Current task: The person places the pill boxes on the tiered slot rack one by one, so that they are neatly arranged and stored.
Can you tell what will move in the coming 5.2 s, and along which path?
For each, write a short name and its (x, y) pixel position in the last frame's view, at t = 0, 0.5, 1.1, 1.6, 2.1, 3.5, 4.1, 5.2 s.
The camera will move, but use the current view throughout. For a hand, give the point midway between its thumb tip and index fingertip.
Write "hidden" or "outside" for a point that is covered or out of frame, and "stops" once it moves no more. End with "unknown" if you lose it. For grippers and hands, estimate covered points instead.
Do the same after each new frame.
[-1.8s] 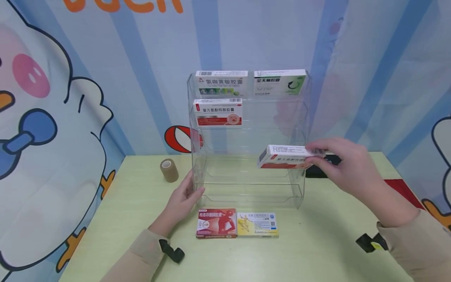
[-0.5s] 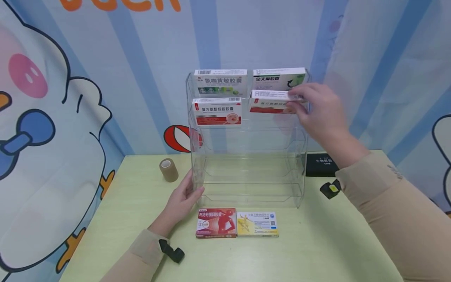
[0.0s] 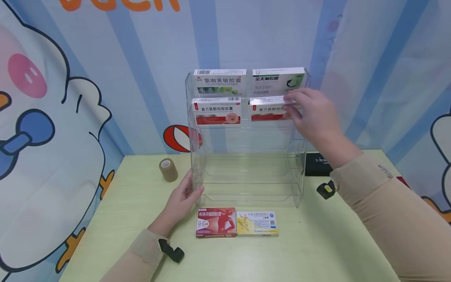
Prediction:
yellow and white pill box: (256, 223) (256, 223) (256, 223) (256, 223) (256, 223) (256, 223) (259, 224) (258, 175)
right hand: (279, 107) (278, 110) (278, 112) (276, 132) (266, 170) (263, 214) (265, 215) (271, 173)

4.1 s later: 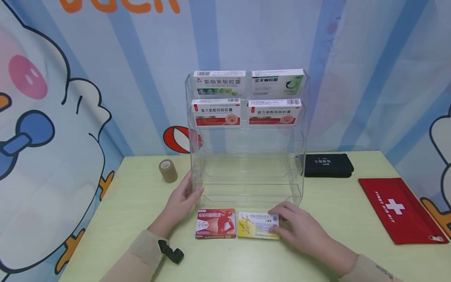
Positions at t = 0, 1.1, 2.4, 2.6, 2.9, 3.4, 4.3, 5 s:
yellow and white pill box: (259, 226) (258, 176) (230, 138) (227, 139) (223, 142) (219, 144) (213, 145) (215, 144)
right hand: (265, 216) (271, 174) (241, 137) (238, 138) (235, 140) (232, 141) (226, 142) (234, 156)

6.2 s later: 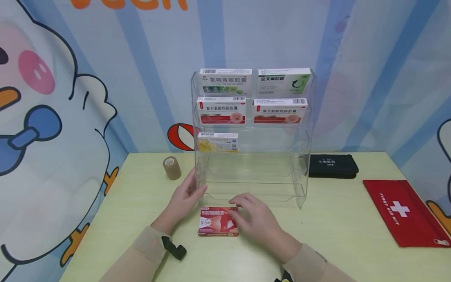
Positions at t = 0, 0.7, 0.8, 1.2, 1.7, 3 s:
red pill box: (218, 222) (219, 223) (220, 223) (226, 219) (240, 200) (275, 135)
right hand: (228, 203) (229, 214) (229, 214) (235, 207) (250, 192) (285, 135)

